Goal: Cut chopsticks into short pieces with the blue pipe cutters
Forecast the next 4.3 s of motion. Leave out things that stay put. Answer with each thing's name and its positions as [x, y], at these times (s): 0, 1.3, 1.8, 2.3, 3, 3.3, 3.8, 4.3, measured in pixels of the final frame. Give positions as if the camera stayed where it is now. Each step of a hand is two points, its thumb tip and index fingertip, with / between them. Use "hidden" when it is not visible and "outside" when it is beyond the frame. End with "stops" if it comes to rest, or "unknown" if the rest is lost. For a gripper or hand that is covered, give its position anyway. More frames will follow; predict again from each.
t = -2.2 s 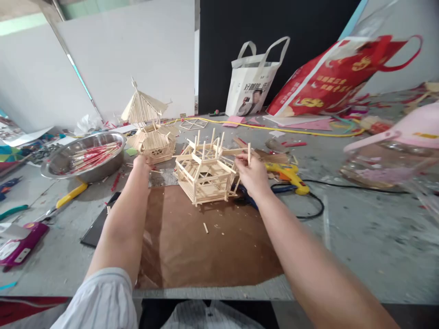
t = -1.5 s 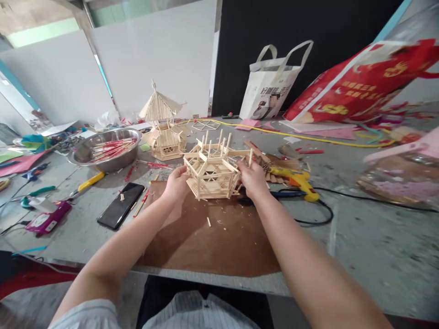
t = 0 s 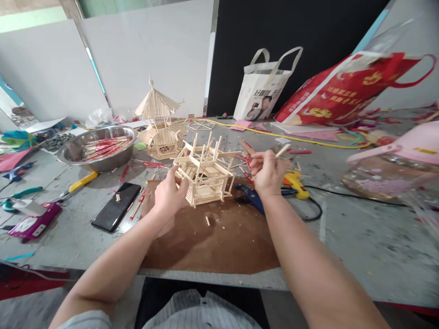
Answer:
left hand: [183, 180]/[179, 167] [183, 178]/[180, 181] [182, 177]/[182, 169] [180, 177]/[179, 173] [180, 177]/[179, 175] [180, 175]/[177, 174] [179, 175]/[176, 177] [177, 173]/[175, 177]
right hand: [277, 151]/[254, 157] [233, 160]/[229, 160] [219, 179]/[217, 162] [210, 176]/[213, 162] stops

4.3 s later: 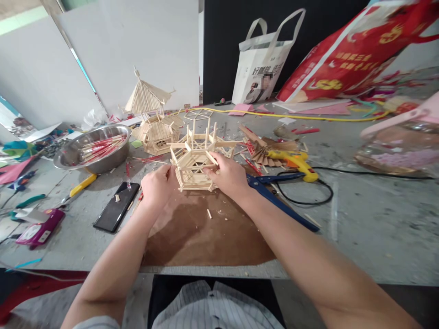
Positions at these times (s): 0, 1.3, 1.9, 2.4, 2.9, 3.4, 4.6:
right hand: [206, 169]/[209, 153] [206, 169]/[209, 153] [206, 168]/[208, 151] [206, 169]/[208, 152] [207, 166]/[211, 154] [190, 186]/[183, 166] [187, 191]/[180, 172]

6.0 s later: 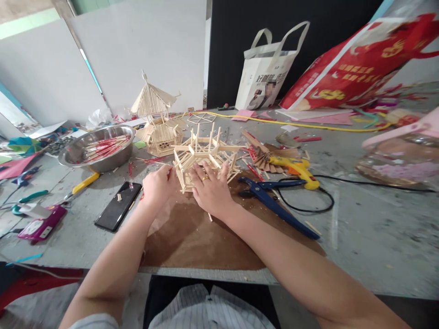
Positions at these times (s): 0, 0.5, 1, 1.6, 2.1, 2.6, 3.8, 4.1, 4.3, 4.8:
thin wooden stick: hidden [165, 151] [167, 169] [168, 166] hidden hidden hidden hidden hidden hidden
left hand: [173, 170]/[172, 173] [163, 166]/[160, 164] [163, 178]/[161, 179] [163, 174]/[163, 178] [176, 173]/[177, 175] [178, 171]/[179, 171] [181, 169]/[180, 170] [180, 169]/[180, 170] [181, 168]/[180, 170] [181, 168]/[179, 173]
right hand: [195, 186]/[188, 170] [202, 178]/[199, 160] [207, 173]/[212, 152] [210, 174]/[211, 153] [209, 175]/[212, 152] [209, 175]/[211, 153] [208, 175]/[211, 153] [209, 175]/[211, 153] [209, 174]/[212, 153] [191, 188]/[189, 164]

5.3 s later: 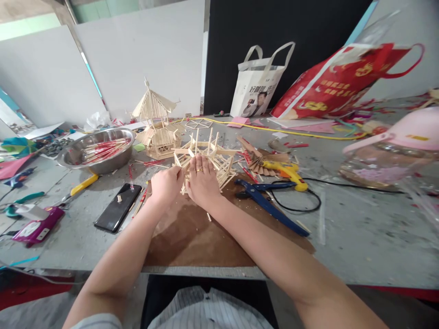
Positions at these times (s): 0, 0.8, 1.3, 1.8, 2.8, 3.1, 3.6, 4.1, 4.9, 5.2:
thin wooden stick: hidden hidden hidden hidden hidden [165, 162] [166, 177] hidden hidden hidden
left hand: [181, 170]/[179, 178] [181, 170]/[179, 178] [182, 171]/[179, 177] [182, 171]/[179, 177] [171, 165]/[170, 167] [160, 170]/[160, 170] [161, 183]/[160, 183] [165, 177]/[168, 172] [181, 180]/[181, 178] [183, 181]/[184, 178]
right hand: [188, 179]/[193, 158] [188, 177]/[195, 159] [187, 177]/[195, 158] [188, 177]/[194, 158] [189, 177]/[189, 159] [214, 161]/[211, 147] [220, 160]/[215, 157] [222, 164]/[214, 159] [216, 165]/[208, 160] [212, 172]/[208, 163]

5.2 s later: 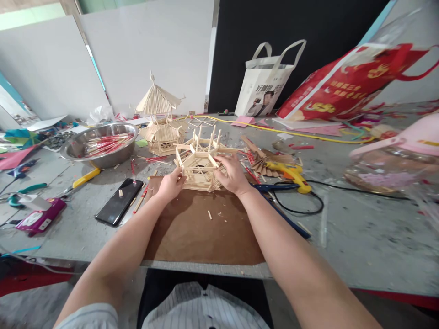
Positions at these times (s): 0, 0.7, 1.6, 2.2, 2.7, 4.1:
unfinished hexagonal chopstick pavilion frame: [201, 165] [200, 169] [193, 170] [192, 171] [189, 167] [192, 163]
left hand: [184, 178]/[185, 175] [185, 176]/[183, 177] [178, 180]/[175, 184] [169, 187]/[165, 188] [154, 191]/[154, 191] [155, 185]/[159, 177]
right hand: [215, 170]/[211, 161] [218, 166]/[213, 163] [210, 172]/[204, 167] [208, 172]/[206, 159] [198, 175]/[200, 159] [229, 159]/[228, 159]

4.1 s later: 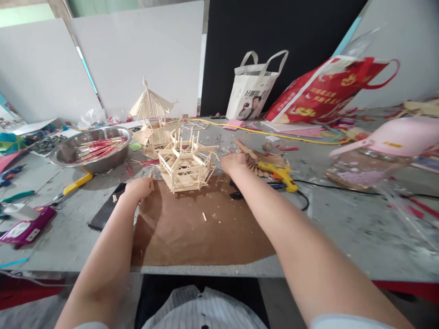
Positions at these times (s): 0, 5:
left hand: [150, 189]/[154, 180] [162, 187]/[160, 182]

